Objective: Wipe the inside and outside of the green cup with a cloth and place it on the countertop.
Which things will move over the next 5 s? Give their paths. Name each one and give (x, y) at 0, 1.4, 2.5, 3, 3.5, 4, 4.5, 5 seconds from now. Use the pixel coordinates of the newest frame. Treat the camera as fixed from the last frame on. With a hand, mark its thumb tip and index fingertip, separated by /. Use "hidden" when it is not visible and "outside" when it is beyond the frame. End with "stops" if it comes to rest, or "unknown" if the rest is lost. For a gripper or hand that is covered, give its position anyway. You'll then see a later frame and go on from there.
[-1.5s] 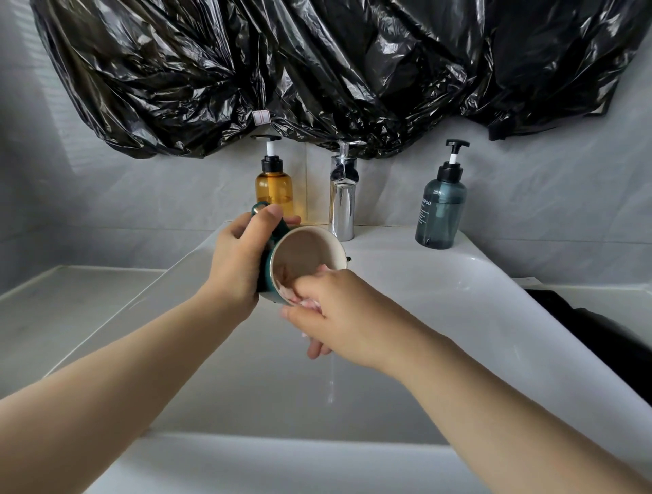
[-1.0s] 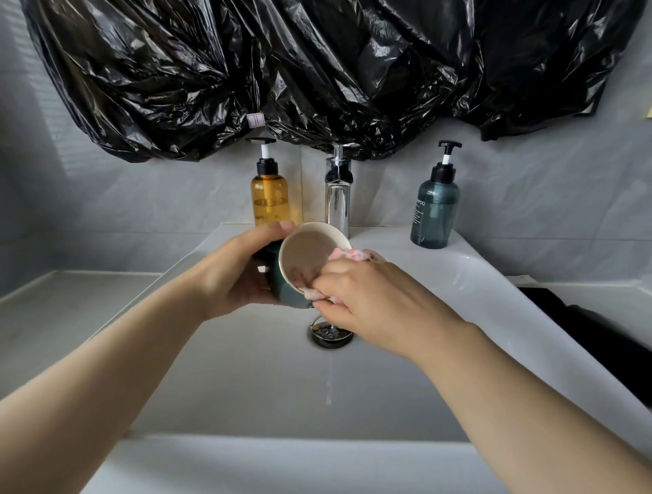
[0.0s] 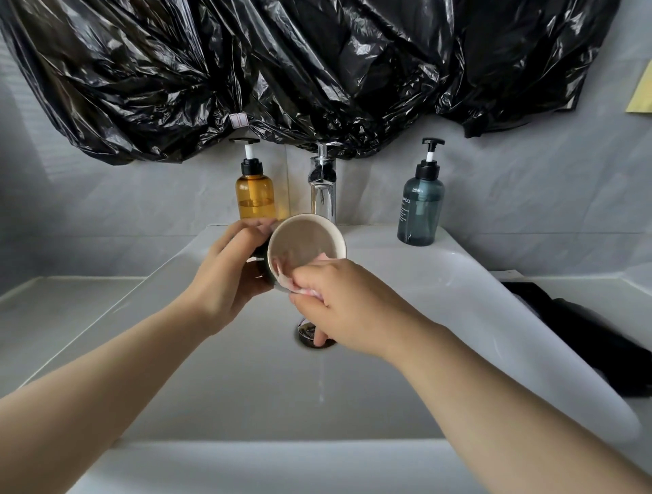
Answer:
green mug: (305, 252) (295, 264) (289, 257) (293, 263) (305, 267) (299, 271) (308, 282) (312, 287)
pink dotted cloth: (303, 284) (297, 295) (311, 261) (301, 286) (301, 289) (308, 270) (307, 293) (340, 270)
left hand: (274, 229)/(285, 228) (287, 233)/(294, 248) (283, 222)/(289, 242) (275, 228)/(280, 245) (297, 238)/(303, 259) (290, 238)/(298, 258) (302, 247)/(303, 269) (311, 254)/(307, 278)
right hand: (300, 285)/(317, 304) (293, 302)/(301, 317) (296, 265)/(296, 236) (308, 301)/(306, 302) (298, 285)/(292, 288) (326, 344)/(309, 312) (341, 339)/(324, 309) (322, 336)/(302, 287)

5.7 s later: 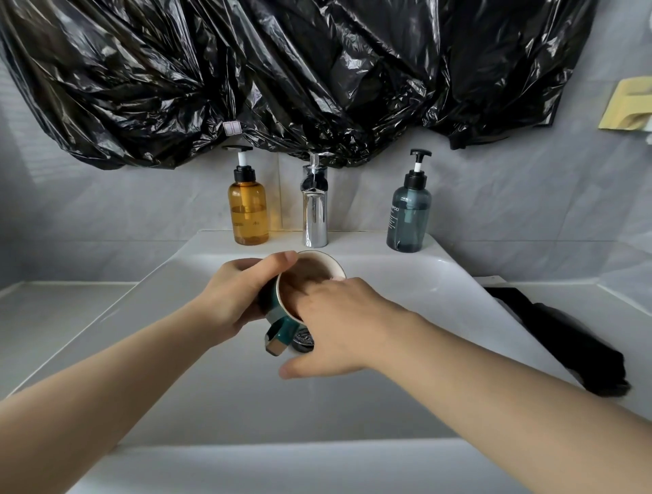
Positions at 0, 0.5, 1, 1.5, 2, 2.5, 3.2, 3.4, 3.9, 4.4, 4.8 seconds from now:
green mug: (301, 288) (309, 297) (301, 290) (307, 291) (306, 296) (310, 300) (285, 279) (280, 270) (291, 264) (312, 260) (300, 253)
pink dotted cloth: hidden hidden (336, 280) (323, 290) hidden hidden (358, 290) (333, 251) (320, 261) (345, 286) (335, 274)
left hand: (297, 255)/(295, 277) (313, 264)/(307, 288) (299, 258)/(300, 280) (302, 259)/(297, 284) (301, 256)/(301, 281) (301, 261)/(304, 287) (267, 239)/(274, 267) (261, 233)/(275, 268) (255, 221)/(302, 260) (306, 256)/(309, 255) (292, 238)/(303, 254)
right hand: (278, 370)/(282, 302) (304, 372)/(335, 345) (297, 359)/(287, 306) (301, 368)/(300, 320) (300, 362)/(311, 331) (300, 356)/(326, 333) (380, 239)/(379, 240) (344, 250)/(333, 229) (308, 246)/(303, 231) (335, 223)/(319, 236) (307, 262)/(315, 243)

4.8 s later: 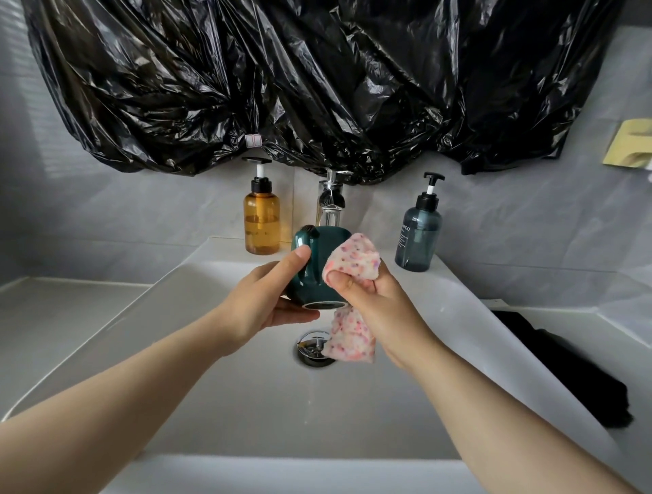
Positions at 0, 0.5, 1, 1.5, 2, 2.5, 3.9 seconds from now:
green mug: (318, 267) (334, 274) (324, 268) (344, 263) (328, 272) (340, 281) (326, 260)
pink dotted cloth: (351, 290) (362, 300) (352, 300) (359, 313) (357, 295) (369, 313) (360, 277)
left hand: (314, 253)/(318, 267) (328, 276)/(325, 259) (312, 253)/(321, 268) (332, 264)/(330, 258) (323, 255)/(328, 271) (315, 249)/(330, 282) (314, 251)/(326, 273)
right hand: (325, 277)/(333, 258) (347, 245)/(342, 243) (329, 276)/(331, 254) (351, 238)/(338, 237) (341, 246)/(342, 243) (380, 231)/(340, 256) (337, 263)/(343, 236)

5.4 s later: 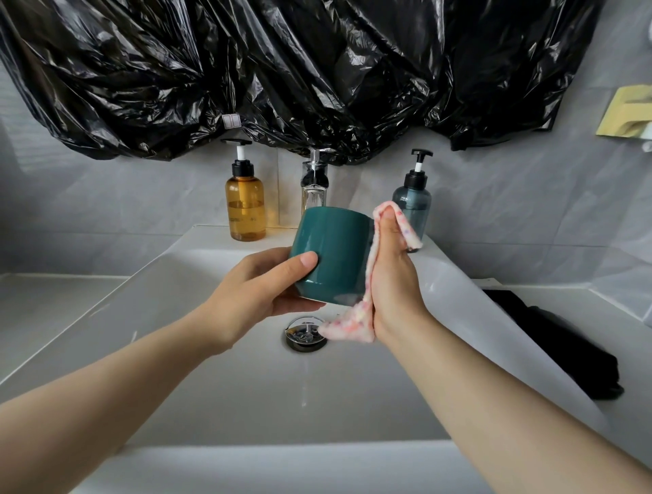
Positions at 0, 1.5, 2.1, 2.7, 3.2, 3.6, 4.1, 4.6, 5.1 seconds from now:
green mug: (332, 256) (320, 257) (315, 249) (300, 251) (296, 243) (287, 242) (309, 260) (293, 247) (278, 238)
pink dotted cloth: (367, 283) (371, 253) (362, 273) (356, 249) (351, 276) (338, 271) (357, 271) (339, 284) (353, 313)
left hand: (312, 258)/(324, 261) (323, 261)/(325, 256) (319, 252)/(328, 247) (310, 253)/(310, 244) (298, 226)/(306, 242) (292, 227)/(299, 238) (314, 253)/(319, 261) (285, 232)/(302, 252) (277, 225)/(280, 237)
right hand: (375, 200)/(345, 225) (362, 207)/(352, 209) (355, 205)/(345, 209) (330, 224)/(348, 212) (361, 224)/(348, 239) (325, 236)/(356, 217) (348, 221)/(373, 246) (344, 218)/(326, 229) (351, 226)/(338, 251)

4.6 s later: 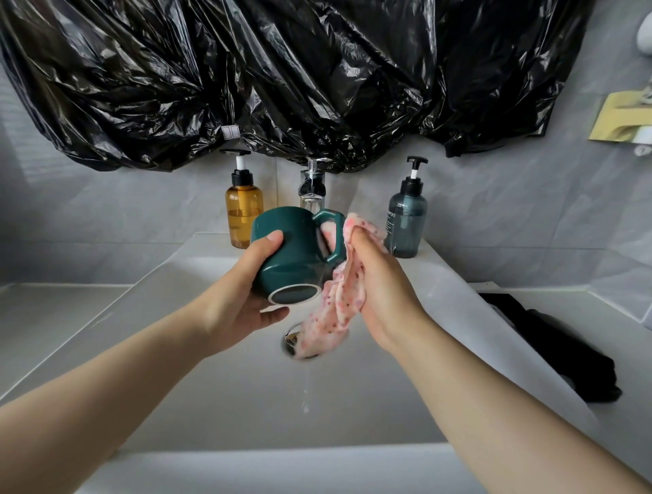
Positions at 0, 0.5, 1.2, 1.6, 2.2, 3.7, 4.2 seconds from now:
green mug: (290, 255) (274, 246) (257, 239) (269, 240) (271, 239) (266, 240) (257, 241)
pink dotted cloth: (336, 290) (349, 319) (295, 264) (299, 310) (301, 321) (323, 304) (338, 323)
left hand: (283, 240)/(300, 259) (275, 234)/(278, 245) (275, 225)/(288, 237) (275, 229)/(291, 237) (286, 233)/(289, 230) (270, 220)/(291, 230) (269, 228)/(274, 230)
right hand: (340, 226)/(323, 237) (348, 234)/(335, 259) (289, 251)/(284, 210) (319, 247)/(310, 276) (317, 234)/(296, 255) (321, 243)/(304, 218) (367, 229)/(348, 239)

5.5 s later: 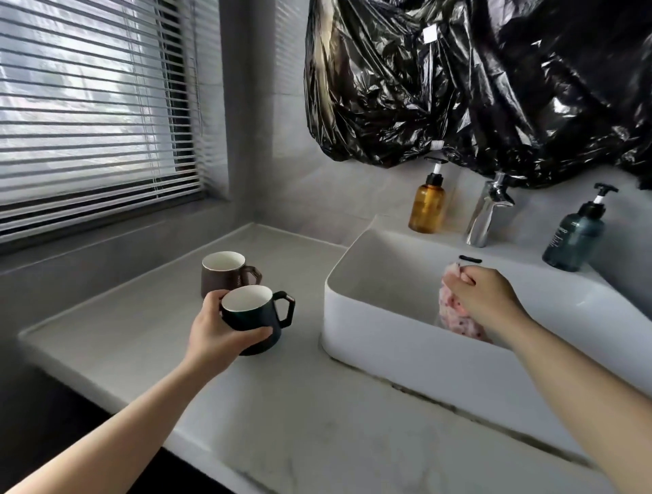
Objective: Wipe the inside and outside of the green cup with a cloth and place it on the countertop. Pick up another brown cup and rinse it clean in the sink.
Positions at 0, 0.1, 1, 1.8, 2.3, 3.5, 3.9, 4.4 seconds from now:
green mug: (252, 319) (250, 313) (254, 303) stops
pink dotted cloth: (456, 308) (452, 307) (492, 280) outside outside stops
brown mug: hidden hidden hidden outside outside outside outside (559, 244)
left hand: (267, 329)/(239, 296) (267, 323)/(236, 292) (353, 300)/(348, 274) outside outside outside (569, 271)/(580, 271) (445, 262)/(442, 260)
right hand: (453, 276)/(459, 306) (446, 274)/(445, 302) (519, 208)/(545, 240) outside outside outside outside (584, 266)/(597, 271)

